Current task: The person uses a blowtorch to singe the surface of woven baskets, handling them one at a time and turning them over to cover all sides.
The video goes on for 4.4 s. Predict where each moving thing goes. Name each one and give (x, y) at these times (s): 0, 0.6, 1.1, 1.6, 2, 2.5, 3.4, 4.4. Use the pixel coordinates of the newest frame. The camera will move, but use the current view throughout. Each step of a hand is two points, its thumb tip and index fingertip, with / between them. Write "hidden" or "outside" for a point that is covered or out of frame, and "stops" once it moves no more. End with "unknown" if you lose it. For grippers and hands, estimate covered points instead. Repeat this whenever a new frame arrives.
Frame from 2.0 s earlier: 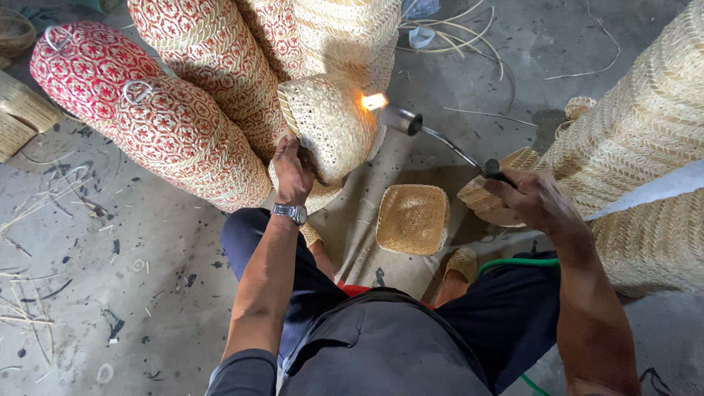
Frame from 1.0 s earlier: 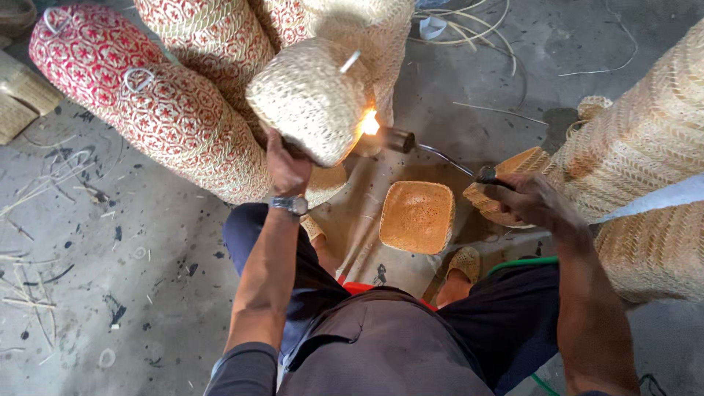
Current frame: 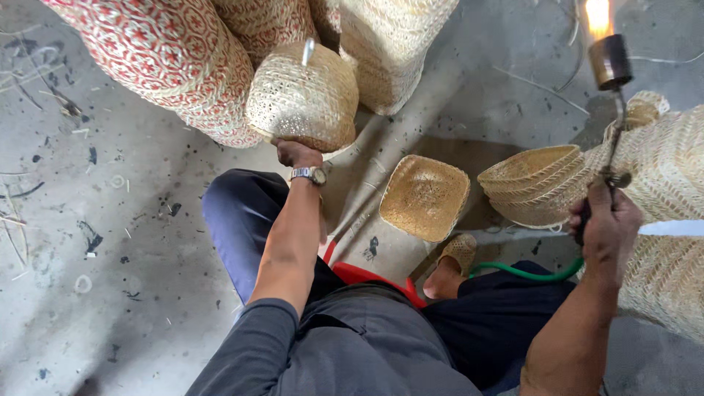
gas blowtorch with green hose: (615, 141) (595, 125) (587, 123) (575, 135) (471, 156) (481, 159) (471, 202) (440, 202)
square woven basket with white loop: (303, 97) (317, 103) (314, 98) (323, 95) (333, 103) (339, 124) (330, 82) (352, 98)
left hand: (272, 136)/(286, 134) (308, 140)/(313, 150) (358, 110)/(339, 96) (298, 74)/(290, 67) (265, 66)/(276, 78) (295, 105)/(309, 100) (268, 101)/(295, 83) (296, 124)/(312, 112)
right hand: (596, 183)/(584, 198) (578, 168)/(570, 180) (570, 163)/(560, 186) (563, 175)/(554, 196) (497, 197)/(498, 216) (504, 207)/(502, 216) (503, 238)/(509, 238) (478, 234)/(476, 243)

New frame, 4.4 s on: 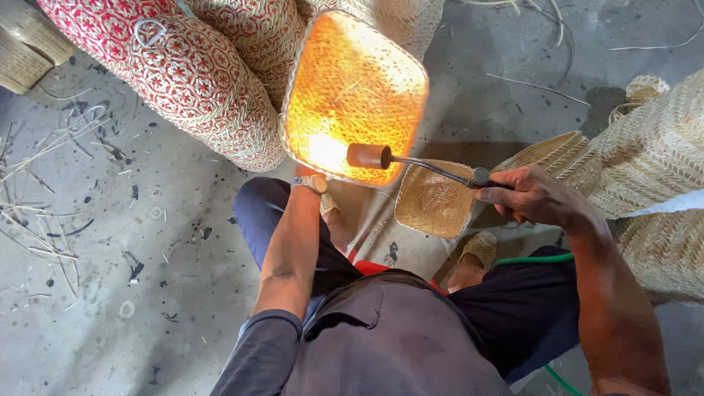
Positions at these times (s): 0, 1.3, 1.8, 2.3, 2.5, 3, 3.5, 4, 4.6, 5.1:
gas blowtorch with green hose: (442, 172) (461, 146) (457, 160) (471, 155) (472, 170) (472, 161) (466, 164) (508, 131) (624, 132) (626, 195)
square woven basket with white loop: (354, 99) (381, 117) (370, 116) (360, 120) (350, 121) (349, 112) (357, 101) (346, 106) (318, 106) (315, 119)
left hand: (307, 128)/(319, 116) (355, 143)/(354, 124) (325, 132)/(336, 117) (313, 121)/(321, 122) (304, 118)/(312, 126) (298, 113)/(305, 125) (310, 109)/(317, 104) (294, 105)/(299, 112) (318, 88)/(309, 96) (318, 96)/(308, 106)
right hand: (481, 195)/(481, 205) (478, 182)/(494, 190) (479, 192)/(491, 198) (507, 191)/(516, 213) (514, 198)/(514, 206) (511, 191)/(511, 198) (501, 191)/(500, 201) (530, 170)/(528, 176) (613, 162)/(601, 169) (639, 187)/(629, 183)

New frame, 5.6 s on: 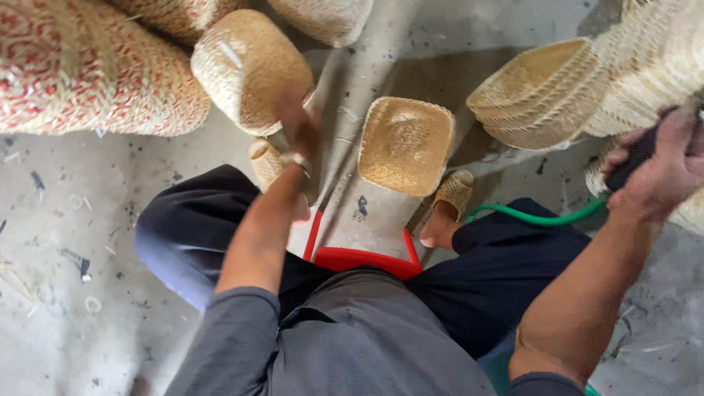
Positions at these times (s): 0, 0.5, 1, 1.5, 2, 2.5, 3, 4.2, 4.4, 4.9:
gas blowtorch with green hose: (655, 141) (691, 72) outside (648, 23) (638, 17) (485, 144) (372, 173) (432, 190) (429, 184) (458, 135)
square woven basket with white loop: (406, 145) (394, 154) (405, 174) (378, 170) (357, 104) (319, 76) (329, 85) (283, 52) (279, 49) (327, 80)
left hand: (318, 106)/(308, 100) (436, 181)/(426, 172) (366, 195)/(362, 194) (367, 210)/(362, 206) (316, 159)/(316, 138) (284, 160)/(270, 126) (291, 167)/(274, 128) (274, 156)/(234, 126) (276, 155)/(233, 128) (347, 187)/(331, 164)
right hand: (676, 122)/(659, 123) (654, 112)/(630, 130) (668, 95)/(638, 119) (616, 88)/(593, 107) (597, 102)/(585, 109) (490, 208)/(490, 197) (407, 234)/(422, 207) (448, 241)/(459, 231) (441, 237)/(452, 223) (430, 198)/(451, 203)

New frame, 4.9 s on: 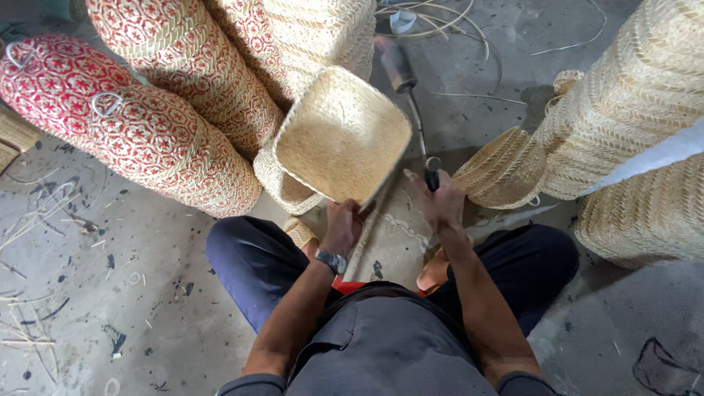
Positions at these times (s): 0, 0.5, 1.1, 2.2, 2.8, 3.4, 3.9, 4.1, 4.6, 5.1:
gas blowtorch with green hose: (421, 134) (476, 119) (415, 157) (383, 153) (412, 156) (393, 157) (415, 150) (387, 153) (466, 147) (492, 141)
square woven basket with white loop: (342, 136) (408, 173) (366, 152) (327, 118) (315, 115) (338, 130) (343, 134) (355, 140) (360, 142) (336, 190)
left hand: (357, 200)/(345, 186) (360, 209)/(349, 199) (340, 197)/(343, 186) (327, 176)/(296, 151) (325, 175)/(292, 150) (337, 182)/(323, 161) (326, 177)/(317, 157) (326, 176)/(328, 169) (314, 158)/(312, 169) (351, 153)/(354, 143)
right hand: (411, 176)/(428, 187) (461, 171)/(469, 180) (436, 197)/(437, 190) (396, 181)/(403, 182) (425, 192)/(431, 191) (411, 187)/(420, 188) (423, 185)/(433, 187) (404, 188)/(413, 186) (472, 190)/(468, 192) (496, 184)/(489, 201)

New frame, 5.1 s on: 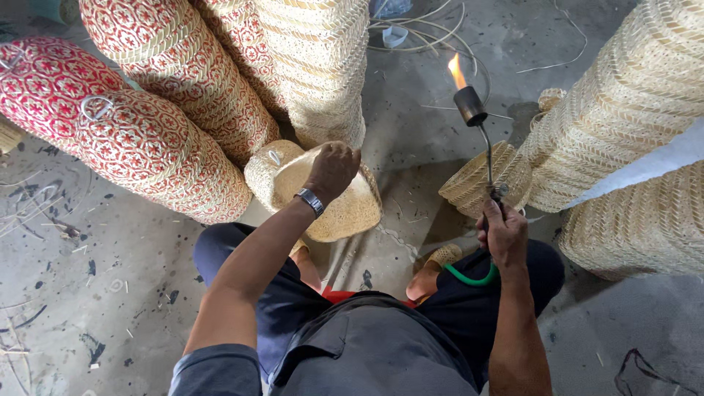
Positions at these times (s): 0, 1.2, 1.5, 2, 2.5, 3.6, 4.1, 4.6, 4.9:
gas blowtorch with green hose: (488, 157) (426, 171) (430, 172) (442, 172) (439, 173) (423, 186) (427, 176) (428, 154) (418, 147)
square woven basket with white loop: (333, 198) (317, 176) (311, 167) (294, 157) (288, 140) (293, 136) (292, 133) (313, 142) (331, 148)
left hand: (350, 162)/(353, 152) (288, 148)/(290, 156) (261, 137)/(264, 154) (217, 143)/(233, 131) (215, 154)/(234, 141) (228, 155)/(233, 149) (238, 145)/(249, 162) (273, 154)/(281, 162) (305, 164)/(312, 165)
right hand: (491, 199)/(484, 215) (463, 198)/(461, 209) (471, 198)/(471, 212) (482, 195)/(494, 219) (478, 200)/(482, 220) (461, 209)/(461, 221) (463, 201)/(460, 211) (462, 181)/(458, 195) (452, 174)/(453, 185)

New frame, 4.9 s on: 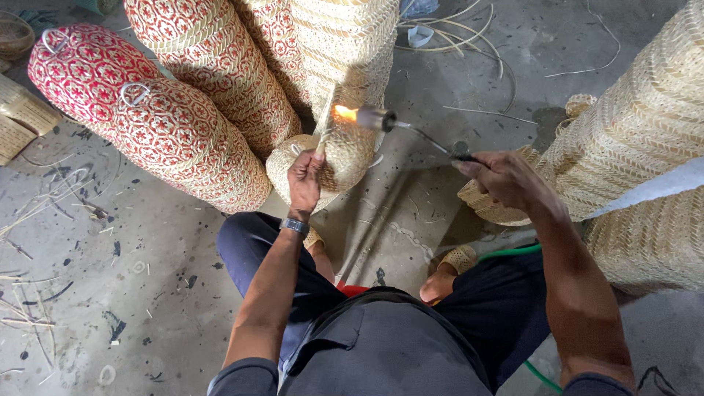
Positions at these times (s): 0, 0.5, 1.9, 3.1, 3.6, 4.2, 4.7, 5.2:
gas blowtorch with green hose: (432, 141) (433, 147) (445, 175) (533, 105) (520, 94) (528, 86) (567, 103) (558, 118)
square woven basket with white loop: (345, 141) (348, 149) (315, 135) (286, 141) (283, 142) (282, 136) (292, 133) (292, 133)
left hand: (319, 156)/(326, 157) (321, 155)/(330, 159) (272, 157)/(280, 147) (257, 184)/(263, 171) (265, 186)/(271, 181) (307, 160)/(259, 160) (339, 169)/(309, 159) (466, 187)/(458, 164)
right hand: (465, 168)/(465, 180) (463, 173)/(471, 187) (476, 196)/(476, 200) (535, 142)/(525, 152) (521, 135)/(511, 142) (522, 126)/(513, 136) (552, 142)/(545, 148) (543, 149)/(531, 160)

